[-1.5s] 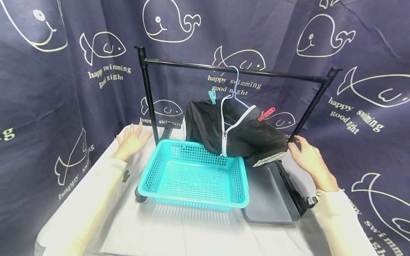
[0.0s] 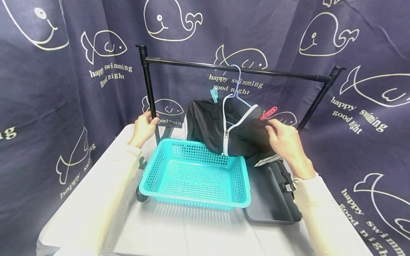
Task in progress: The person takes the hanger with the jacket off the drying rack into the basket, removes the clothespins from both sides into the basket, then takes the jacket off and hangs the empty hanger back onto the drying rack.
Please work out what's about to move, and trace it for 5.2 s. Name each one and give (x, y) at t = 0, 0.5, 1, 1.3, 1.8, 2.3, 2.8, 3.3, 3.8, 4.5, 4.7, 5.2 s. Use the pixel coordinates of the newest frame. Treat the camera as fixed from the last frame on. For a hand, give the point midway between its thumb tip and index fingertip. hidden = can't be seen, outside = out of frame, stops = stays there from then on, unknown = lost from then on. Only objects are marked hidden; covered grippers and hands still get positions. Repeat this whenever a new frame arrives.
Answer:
black jacket with white zipper: (233, 134) (234, 133) (234, 127) (231, 127) (229, 117) (223, 131) (218, 140) (216, 145) stops
light blue hanger: (236, 97) (237, 95) (240, 88) (236, 87) (240, 72) (232, 90) (224, 100) (217, 109) (216, 110) (217, 112) stops
red clothespin: (268, 114) (271, 112) (277, 105) (277, 104) (288, 95) (279, 108) (267, 115) (256, 120) (254, 120) (255, 123) (255, 122) (257, 125)
teal clothespin: (214, 95) (215, 94) (214, 86) (208, 87) (205, 71) (197, 89) (192, 102) (189, 112) (188, 114) stops
left hand: (161, 117) (161, 117) (161, 117) (161, 117) (161, 117) (159, 117) (148, 104) (176, 120) (181, 124) (183, 124) stops
right hand: (272, 124) (275, 121) (281, 116) (280, 116) (288, 108) (279, 121) (268, 127) (261, 132) (256, 131) (257, 131) (259, 130) (267, 117)

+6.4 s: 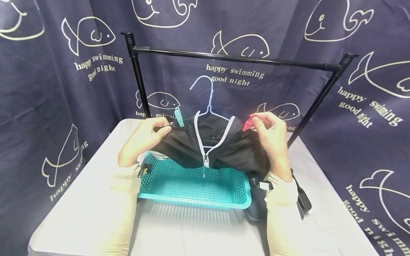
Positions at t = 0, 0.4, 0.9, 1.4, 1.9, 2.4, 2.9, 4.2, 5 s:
black jacket with white zipper: (209, 147) (209, 147) (209, 145) (209, 144) (209, 143) (210, 143) (208, 142) (205, 138) (205, 139)
light blue hanger: (209, 112) (209, 112) (206, 108) (206, 107) (206, 107) (205, 106) (203, 105) (198, 100) (199, 101)
red clothespin: (249, 124) (254, 122) (268, 119) (283, 126) (289, 139) (284, 155) (281, 162) (278, 177) (273, 183)
teal clothespin: (179, 117) (179, 117) (176, 114) (176, 113) (176, 113) (176, 112) (174, 112) (169, 107) (169, 108)
left hand: (172, 131) (172, 130) (170, 128) (169, 126) (169, 126) (168, 126) (166, 125) (162, 120) (163, 120)
right hand: (257, 116) (265, 116) (280, 111) (295, 117) (301, 131) (292, 147) (286, 156) (281, 172) (281, 175)

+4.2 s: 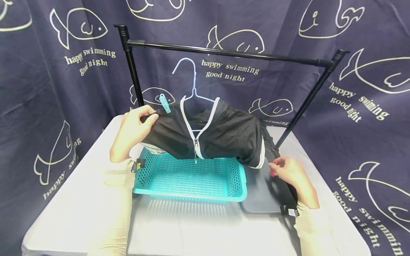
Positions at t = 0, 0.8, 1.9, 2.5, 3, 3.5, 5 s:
light blue hanger: (194, 96) (195, 97) (195, 97) (196, 98) (196, 98) (197, 97) (201, 88)
red clothespin: (273, 171) (267, 177) stops
right hand: (275, 166) (275, 169) (277, 149) (267, 116) (233, 99) (192, 92) (167, 98)

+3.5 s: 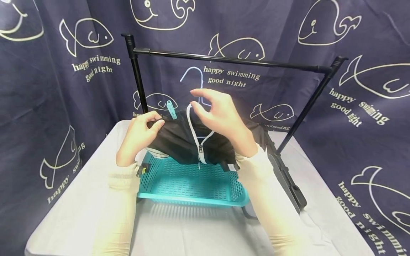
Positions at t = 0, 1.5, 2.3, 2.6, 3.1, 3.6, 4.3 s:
light blue hanger: (200, 102) (204, 93) (204, 89) (204, 86) (204, 86) (203, 99) (203, 104)
teal clothespin: (172, 110) (175, 112) (171, 103) (175, 103) (186, 106) (198, 116) (221, 131)
right hand: (195, 97) (171, 103) (170, 96) (174, 96) (186, 100) (200, 110) (225, 125)

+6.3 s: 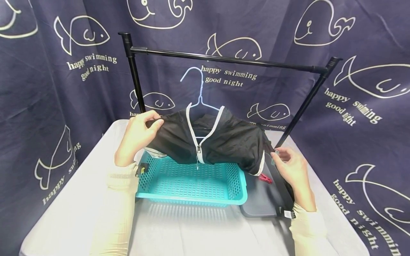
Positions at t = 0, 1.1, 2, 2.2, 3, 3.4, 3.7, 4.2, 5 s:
black jacket with white zipper: (204, 140) (204, 140) (203, 139) (203, 139) (200, 135) (199, 135) (199, 135) (197, 138) (192, 139)
light blue hanger: (201, 103) (200, 103) (198, 102) (197, 102) (193, 97) (194, 97) (194, 97) (193, 101) (178, 104)
teal clothespin: (274, 159) (273, 161) (261, 173) stops
left hand: (164, 121) (164, 121) (162, 120) (160, 119) (158, 115) (159, 113) (158, 113) (160, 114) (163, 112)
right hand: (278, 152) (276, 160) (275, 155) (275, 142) (252, 111) (241, 111) (239, 113) (237, 117) (224, 121)

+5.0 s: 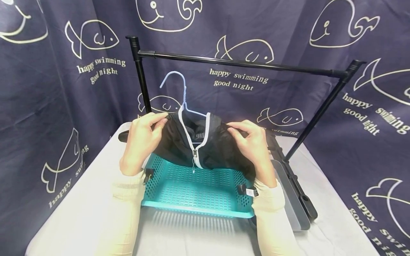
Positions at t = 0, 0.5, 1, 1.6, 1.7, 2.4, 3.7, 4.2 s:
light blue hanger: (184, 109) (174, 113) (175, 113) (181, 116) (180, 116) (169, 111) (168, 110) (180, 116)
right hand: (232, 127) (223, 130) (221, 129) (222, 129) (223, 129) (245, 126) (246, 146) (253, 126)

